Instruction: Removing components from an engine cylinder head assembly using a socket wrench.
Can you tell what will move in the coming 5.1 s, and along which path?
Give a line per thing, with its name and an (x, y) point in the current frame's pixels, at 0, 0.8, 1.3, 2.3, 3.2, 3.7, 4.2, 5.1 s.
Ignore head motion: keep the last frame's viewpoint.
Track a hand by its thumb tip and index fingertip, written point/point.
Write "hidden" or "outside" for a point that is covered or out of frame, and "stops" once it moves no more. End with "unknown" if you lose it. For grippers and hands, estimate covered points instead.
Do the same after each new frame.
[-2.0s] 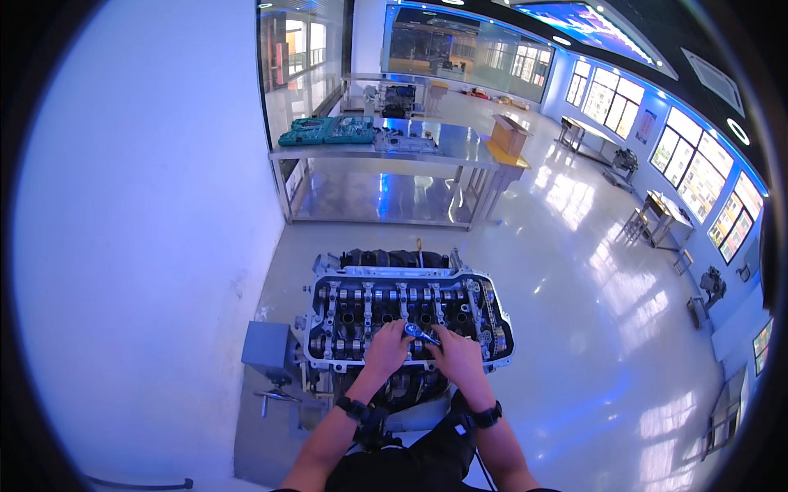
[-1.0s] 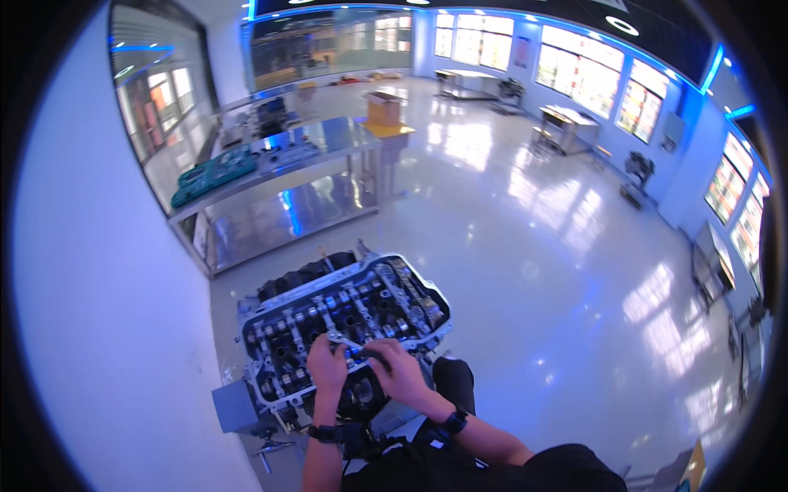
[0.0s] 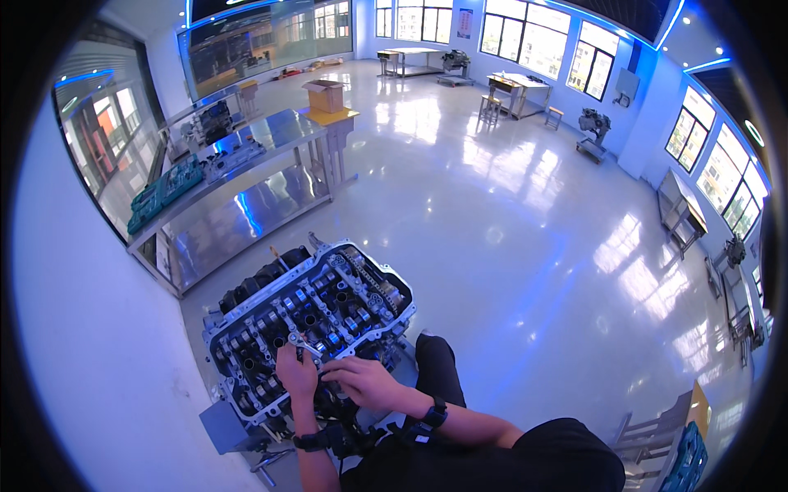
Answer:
right hand: (342, 385)/(328, 379) (352, 381)/(334, 371) (354, 385)/(336, 378) (349, 395)/(336, 391) (332, 410)/(324, 404) (332, 401)/(324, 393) (345, 373)/(334, 365) (347, 366)/(339, 359)

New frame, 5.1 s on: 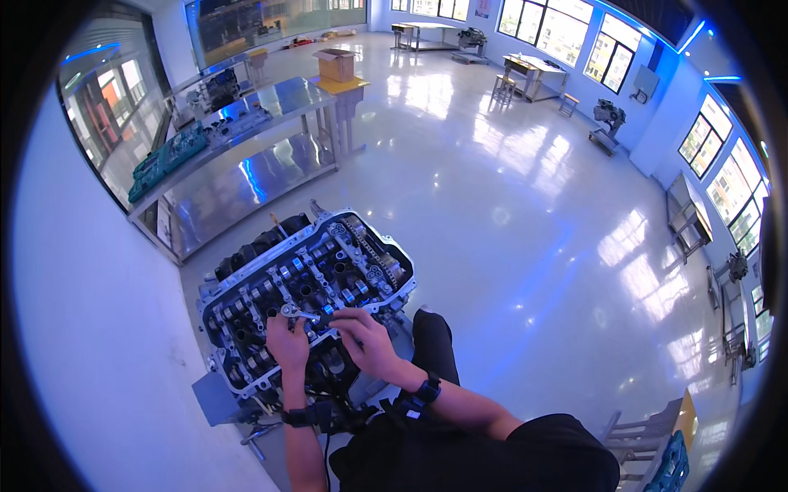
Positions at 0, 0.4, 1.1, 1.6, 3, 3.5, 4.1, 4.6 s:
ratchet socket wrench with black handle: (309, 316) (310, 316) (315, 324) (324, 306) (367, 345) (380, 340) (366, 292) (354, 295)
right hand: (341, 340)/(333, 332) (339, 337)/(334, 326) (338, 345)/(329, 334) (337, 326)/(330, 301) (375, 360)/(371, 339) (386, 356)/(383, 336) (374, 306)/(368, 288) (360, 311)/(355, 290)

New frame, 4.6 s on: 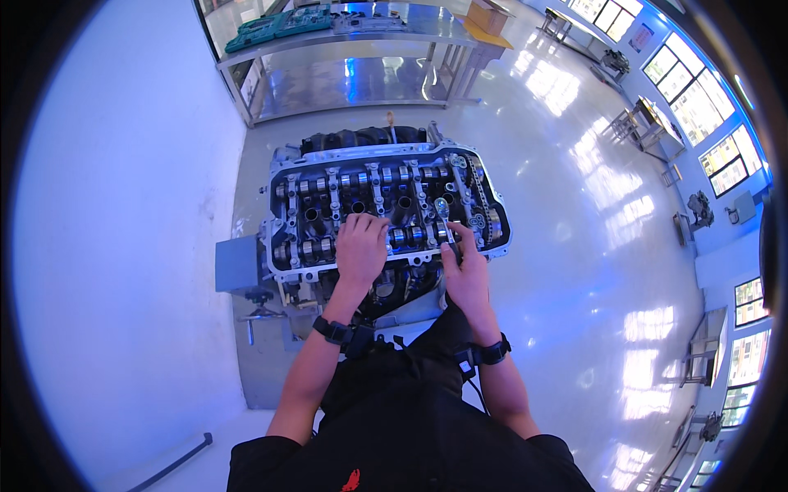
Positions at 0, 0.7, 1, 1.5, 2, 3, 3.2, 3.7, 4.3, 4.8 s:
ratchet socket wrench with black handle: (448, 230) (448, 228) (449, 227) (461, 221) (465, 225) (449, 224) (463, 211) (422, 175) (486, 209) (458, 310)
right hand: (445, 248)/(451, 226) (442, 243)/(459, 224) (450, 251)/(456, 234) (477, 230)/(478, 221) (466, 238)/(467, 238) (444, 235)/(449, 237) (468, 219)/(469, 213) (436, 197)/(428, 190) (481, 221)/(485, 217) (460, 317)/(457, 318)

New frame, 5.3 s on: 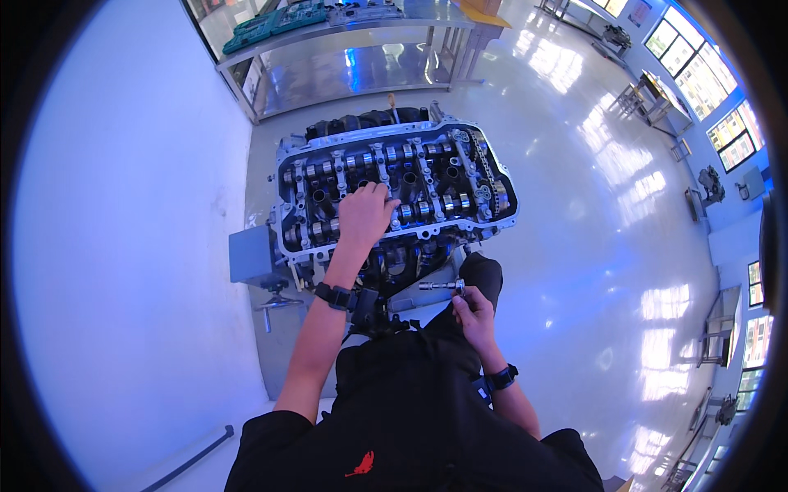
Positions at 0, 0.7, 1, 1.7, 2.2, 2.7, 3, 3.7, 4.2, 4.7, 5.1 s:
ratchet socket wrench with black handle: (457, 290) (501, 317) (519, 294) (547, 258) (530, 259) (514, 239) (515, 231) (503, 273) (496, 268) (483, 273) (489, 272)
left hand: (395, 207)/(387, 201) (392, 206)/(388, 199) (389, 207)/(381, 200) (368, 215)/(364, 209) (388, 206)/(379, 206) (388, 207)/(380, 204) (384, 211)/(375, 208) (397, 207)/(384, 206) (397, 203)/(382, 205) (396, 206)/(383, 205) (391, 206)/(378, 209)
right hand: (457, 296)/(453, 295) (498, 325)/(495, 322) (518, 302)/(513, 301) (547, 264)/(543, 262) (530, 265)/(526, 262) (515, 249)/(512, 241) (516, 243)/(512, 234) (503, 284)/(500, 277) (495, 279)/(493, 271) (485, 283)/(483, 275) (489, 284)/(487, 274)

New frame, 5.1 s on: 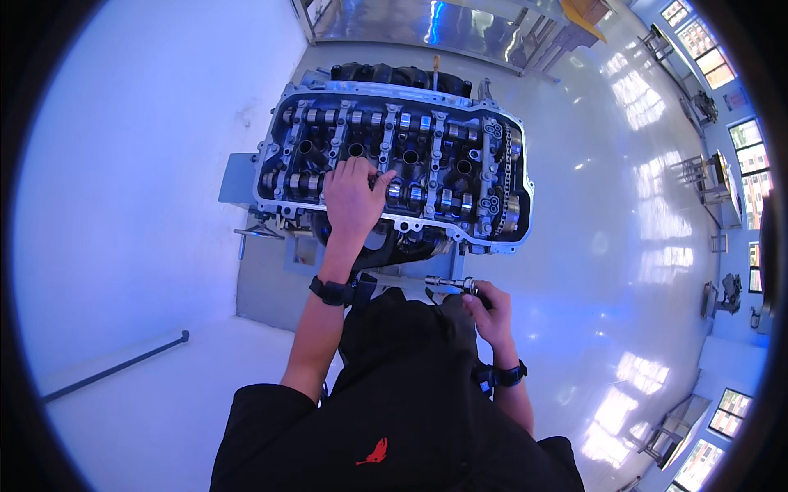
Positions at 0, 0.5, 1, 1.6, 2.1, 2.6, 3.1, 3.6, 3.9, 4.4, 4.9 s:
ratchet socket wrench with black handle: (470, 288) (467, 287) (462, 282) (493, 203) (462, 179) (449, 172) (449, 174) (446, 178) (443, 186) (442, 182) (432, 184)
left hand: (391, 178)/(374, 177) (384, 182)/(372, 176) (385, 179)/(375, 173) (390, 178)/(375, 173) (419, 184)/(425, 160) (434, 176)/(435, 159) (438, 186)/(434, 174) (437, 185)/(436, 176) (438, 193)/(430, 179) (436, 190)/(430, 176) (423, 187)/(416, 182)
right hand: (464, 300)/(467, 289) (462, 299)/(463, 288) (457, 294)/(458, 283) (485, 213)/(490, 194) (454, 186)/(461, 172) (448, 182)/(453, 168) (453, 187)/(454, 171) (452, 176)/(457, 174) (452, 181)/(458, 181) (449, 178)/(452, 178) (434, 193)/(437, 173)

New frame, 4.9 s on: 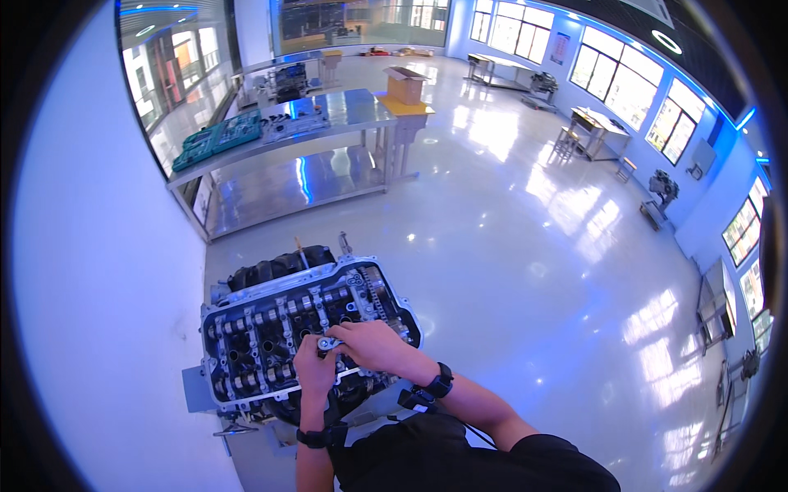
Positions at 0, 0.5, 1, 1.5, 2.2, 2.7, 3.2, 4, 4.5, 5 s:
right hand: (338, 350)/(333, 334) (338, 349)/(331, 335) (339, 350)/(332, 336) (344, 351)/(329, 335) (349, 335)/(334, 321) (345, 338)/(332, 324) (350, 340)/(333, 327) (350, 342)/(333, 330) (346, 349)/(329, 331) (350, 339)/(325, 328)

